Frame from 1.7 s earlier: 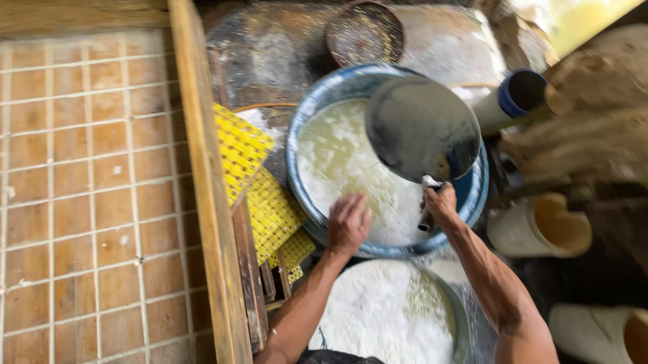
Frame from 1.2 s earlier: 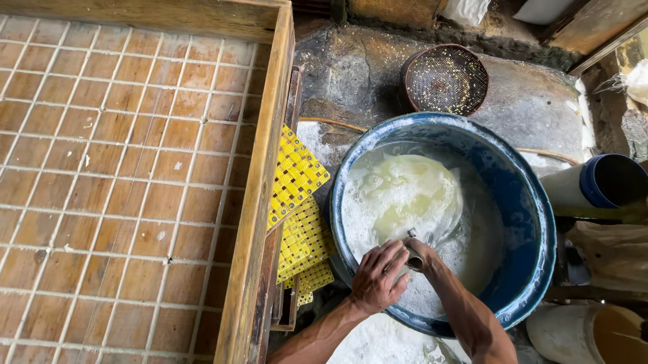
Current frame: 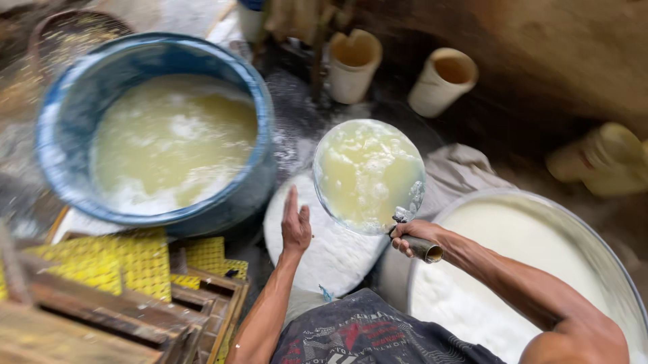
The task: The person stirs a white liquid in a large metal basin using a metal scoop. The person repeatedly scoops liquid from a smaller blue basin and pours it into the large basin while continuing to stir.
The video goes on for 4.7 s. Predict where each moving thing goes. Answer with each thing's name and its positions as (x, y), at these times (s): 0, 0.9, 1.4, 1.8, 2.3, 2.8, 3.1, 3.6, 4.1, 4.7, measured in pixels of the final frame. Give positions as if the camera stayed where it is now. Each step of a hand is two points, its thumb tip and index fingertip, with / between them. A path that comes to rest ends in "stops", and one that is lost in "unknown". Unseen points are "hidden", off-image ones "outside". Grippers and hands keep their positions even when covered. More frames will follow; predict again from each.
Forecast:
round metal scoop with handle: (370, 178) (522, 302) (634, 332) (506, 152) (179, 84) (166, 143) (148, 145) (213, 119) (389, 187) (507, 269)
left hand: (306, 206)/(294, 188) (402, 299)/(391, 281) (303, 229)/(286, 212) (199, 177)/(173, 167) (187, 179)/(166, 174) (191, 184)/(169, 178) (188, 182)/(155, 180) (181, 183)/(145, 182) (266, 219)/(242, 205) (373, 308)/(362, 278)
right hand: (394, 234)/(394, 235) (491, 329)/(492, 331) (573, 359)/(580, 359) (454, 223)/(455, 227) (230, 126)/(237, 129) (194, 168)/(194, 172) (186, 171)/(186, 174) (266, 156)/(267, 158) (410, 243)/(411, 245) (485, 302)/(489, 305)

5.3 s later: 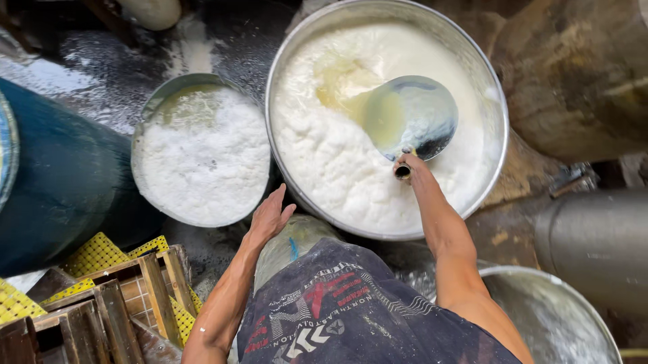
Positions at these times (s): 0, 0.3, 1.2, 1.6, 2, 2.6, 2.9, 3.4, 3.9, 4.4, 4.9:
round metal scoop with handle: (410, 120) (488, 152) (387, 71) (329, 63) (358, 95) (442, 134) (435, 142) (385, 74) (329, 77) (385, 110) (440, 140)
left hand: (293, 207)/(281, 185) (294, 220)/(281, 198) (310, 215)/(280, 205) (306, 221)/(274, 211) (309, 215)/(276, 204) (315, 208)/(280, 196) (313, 210)/(281, 198) (309, 215)/(276, 204) (306, 219)/(273, 209) (311, 211)/(277, 200) (315, 207)/(280, 195)
right hand: (393, 156)/(393, 157) (472, 196)/(481, 192) (396, 98)/(398, 96) (354, 78)/(361, 63) (375, 108)/(383, 83) (462, 163)/(464, 153) (444, 184)/(443, 178) (393, 109)/(391, 110) (351, 90)/(354, 74) (400, 124)/(410, 98) (459, 167)/(466, 156)

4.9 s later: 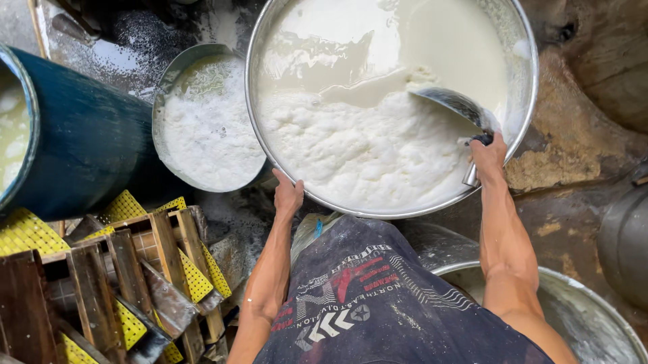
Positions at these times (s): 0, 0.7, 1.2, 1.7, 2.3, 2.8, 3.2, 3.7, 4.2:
round metal scoop with handle: (454, 108) (397, 61) (315, 27) (356, 68) (448, 105) (426, 102) (382, 36) (312, 36) (369, 77)
left hand: (303, 179)/(270, 165) (299, 182)/(268, 170) (296, 187)/(264, 176) (297, 184)/(265, 172) (301, 178)/(269, 165) (299, 181)/(269, 168) (296, 185)/(266, 173) (295, 189)/(263, 177) (298, 182)/(265, 170)
right hand: (473, 140)/(485, 128) (407, 101)/(407, 102) (347, 34)/(350, 22) (376, 80)/(380, 57) (469, 134)/(491, 117) (434, 147)/(434, 146) (392, 77)/(392, 79) (338, 48)/(346, 32) (387, 94)/(396, 65)

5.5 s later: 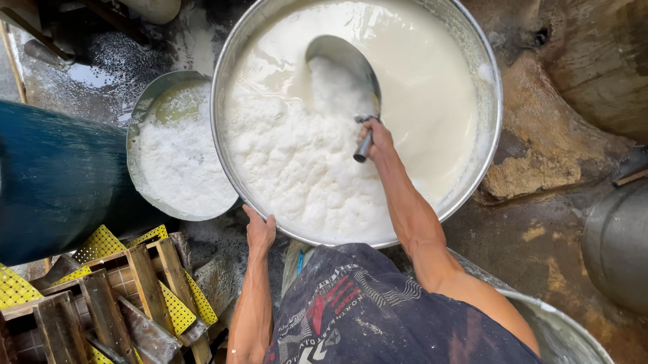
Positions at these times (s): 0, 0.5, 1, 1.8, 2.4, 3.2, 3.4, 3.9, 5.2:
round metal scoop with handle: (344, 77) (271, 77) (340, 103) (410, 147) (324, 59) (312, 113) (336, 119) (397, 156) (14, 66)
left hand: (273, 216)/(241, 205) (271, 218)/(238, 208) (273, 213)/(239, 202) (277, 210)/(245, 197) (271, 215)/(239, 205) (270, 214)/(239, 204) (273, 210)/(241, 199) (242, 218)/(221, 207) outside
right hand: (363, 117)/(364, 116) (305, 87)/(306, 73) (366, 117)/(374, 87) (420, 192)/(432, 179) (343, 101)/(347, 92) (335, 124)/(337, 98) (359, 131)/(363, 115) (406, 172)/(421, 160) (85, 143)/(91, 142)

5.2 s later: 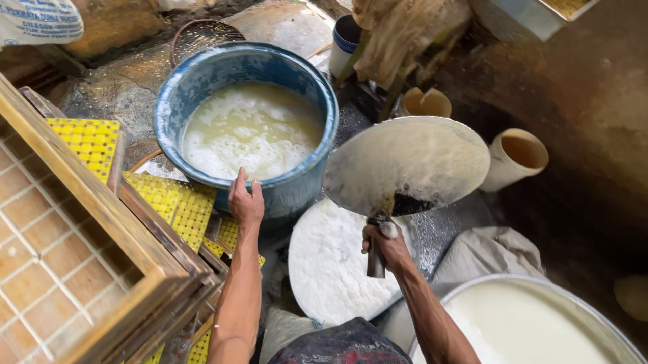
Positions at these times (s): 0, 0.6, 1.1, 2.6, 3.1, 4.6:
round metal scoop with handle: (405, 168) (259, 98) (245, 138) (451, 294) outside (266, 95)
left hand: (255, 179)/(241, 166) (252, 176)/(245, 167) (253, 179)/(246, 168) (367, 272)/(368, 254) outside/(411, 343) (257, 171)/(245, 159)
right hand: (367, 229)/(368, 230) (293, 127)/(300, 125) (269, 170)/(270, 174) (442, 355)/(441, 357) outside (298, 128)/(308, 130)

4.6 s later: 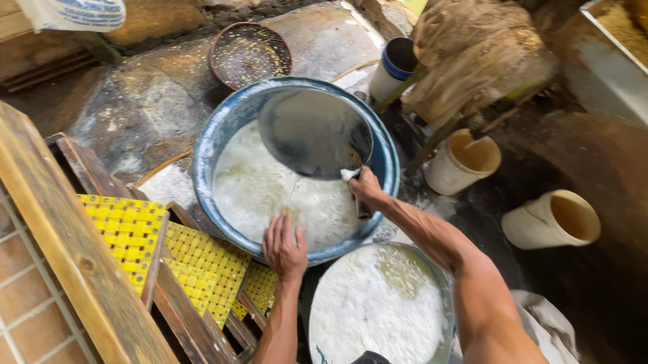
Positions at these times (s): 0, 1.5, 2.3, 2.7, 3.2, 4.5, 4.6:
round metal scoop with handle: (316, 135) (383, 218) outside outside outside (284, 174) (281, 172)
left hand: (298, 228)/(287, 213) (293, 226)/(261, 213) outside/(395, 360) outside/(381, 332) (303, 251)/(283, 232) (286, 233)/(274, 221) (285, 231)/(270, 219)
right hand: (345, 176)/(355, 179) (404, 281)/(404, 285) outside outside outside (293, 207)/(295, 208) (289, 206)/(290, 208)

